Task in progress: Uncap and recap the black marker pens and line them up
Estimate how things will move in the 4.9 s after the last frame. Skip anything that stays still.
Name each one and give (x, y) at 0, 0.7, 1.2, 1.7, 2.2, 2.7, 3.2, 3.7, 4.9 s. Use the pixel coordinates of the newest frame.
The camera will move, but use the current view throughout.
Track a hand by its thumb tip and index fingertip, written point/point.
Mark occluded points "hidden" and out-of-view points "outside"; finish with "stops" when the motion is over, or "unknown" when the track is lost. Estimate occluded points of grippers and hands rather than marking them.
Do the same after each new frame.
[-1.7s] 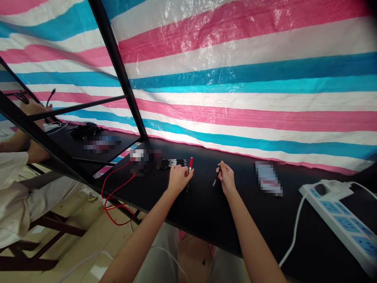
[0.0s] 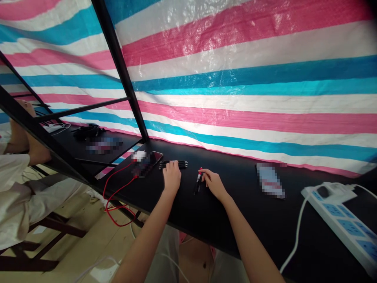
black marker pen: (180, 167) (193, 172) (195, 173) (195, 174) (195, 173) (195, 175) (187, 171) (193, 180) (195, 180)
thin pen refill: hidden hidden hidden (206, 171) (206, 170) (209, 169) (212, 180) (203, 184) (201, 183)
left hand: (180, 170)/(179, 164) (196, 174)/(195, 172) (198, 176)/(199, 170) (197, 175)/(196, 173) (197, 175)/(196, 173) (197, 176)/(196, 175) (191, 171)/(187, 173) (194, 174)/(191, 178) (197, 175)/(195, 177)
right hand: (205, 174)/(199, 172) (204, 171)/(199, 167) (208, 169)/(204, 167) (209, 168)/(206, 169) (207, 170)/(206, 170) (218, 164)/(217, 165) (215, 167)/(217, 168) (208, 172)/(210, 166) (203, 178)/(204, 173)

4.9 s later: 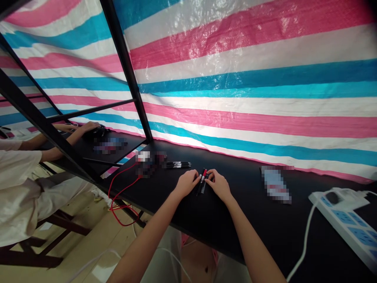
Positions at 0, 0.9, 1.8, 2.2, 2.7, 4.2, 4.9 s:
black marker pen: (177, 167) (177, 167) (189, 170) (198, 175) (198, 174) (196, 180) (198, 179)
thin pen refill: hidden hidden hidden hidden (211, 169) (208, 184) (207, 184)
left hand: (201, 177)/(198, 179) (201, 177)/(199, 180) (190, 171)/(190, 168) (200, 176)/(199, 174) (200, 176)/(199, 174) (197, 178)/(196, 178) (198, 177)/(196, 178)
right hand: (207, 180)/(207, 175) (208, 177)/(207, 175) (212, 172)/(210, 169) (211, 172)/(208, 169) (216, 168)/(214, 168) (212, 175)/(212, 175) (210, 179)/(210, 176)

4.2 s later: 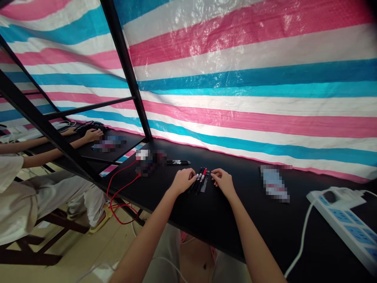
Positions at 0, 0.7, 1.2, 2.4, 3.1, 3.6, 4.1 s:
black marker pen: (177, 164) (177, 164) (177, 164) (177, 164) (179, 164) (181, 166) (189, 168)
left hand: (197, 176)/(195, 177) (198, 176)/(195, 177) (198, 175)/(195, 177) (197, 175)/(195, 176) (182, 170)/(181, 163) (181, 169)/(180, 165) (191, 168)/(191, 167)

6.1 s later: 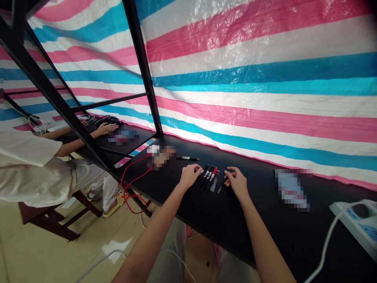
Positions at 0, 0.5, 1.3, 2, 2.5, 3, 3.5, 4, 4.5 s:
black marker pen: (187, 158) (187, 158) (187, 158) (187, 158) (187, 158) (187, 158) (188, 162) (197, 160) (208, 168)
left hand: (202, 169)/(201, 171) (205, 172)/(206, 169) (203, 171)/(205, 169) (204, 171)/(204, 168) (205, 170)/(206, 167) (200, 167)/(201, 165) (189, 165)/(189, 159) (198, 163)/(198, 159) (207, 171)/(211, 165)
right hand: (225, 170)/(227, 169) (221, 176)/(222, 171) (219, 179)/(220, 172) (219, 179)/(219, 173) (219, 179)/(218, 172) (219, 177)/(218, 173) (220, 175)/(218, 173) (223, 170)/(219, 169) (223, 169)/(219, 165)

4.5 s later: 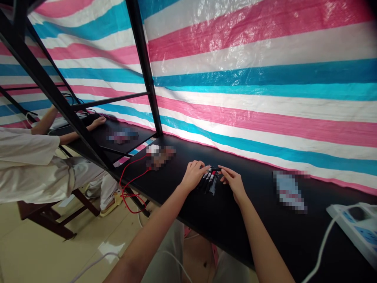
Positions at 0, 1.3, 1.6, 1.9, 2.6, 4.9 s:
black marker pen: (208, 169) (199, 171) stops
left hand: (207, 172)/(211, 166) (202, 172)/(200, 169) stops
right hand: (222, 171)/(219, 166) (223, 172)/(223, 175) (222, 174)/(222, 173) (221, 176)/(222, 172) (219, 180)/(219, 173) (228, 174)/(225, 174)

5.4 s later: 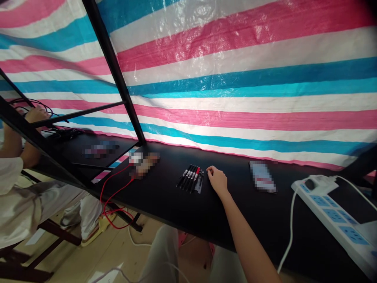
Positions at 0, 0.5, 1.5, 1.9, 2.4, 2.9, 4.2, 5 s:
black marker pen: (184, 175) (184, 175) (181, 172) (185, 167) (185, 166) stops
thin pen refill: (201, 184) (201, 184) (202, 185) (211, 173) (210, 167) (210, 163) (205, 166) (206, 164)
right hand: (209, 171)/(207, 172) (205, 172)/(208, 177) (204, 177)/(207, 176) (212, 175)/(213, 176) (211, 169)/(211, 171) (219, 163)/(218, 162) (214, 163)/(212, 163) (215, 163)/(212, 163)

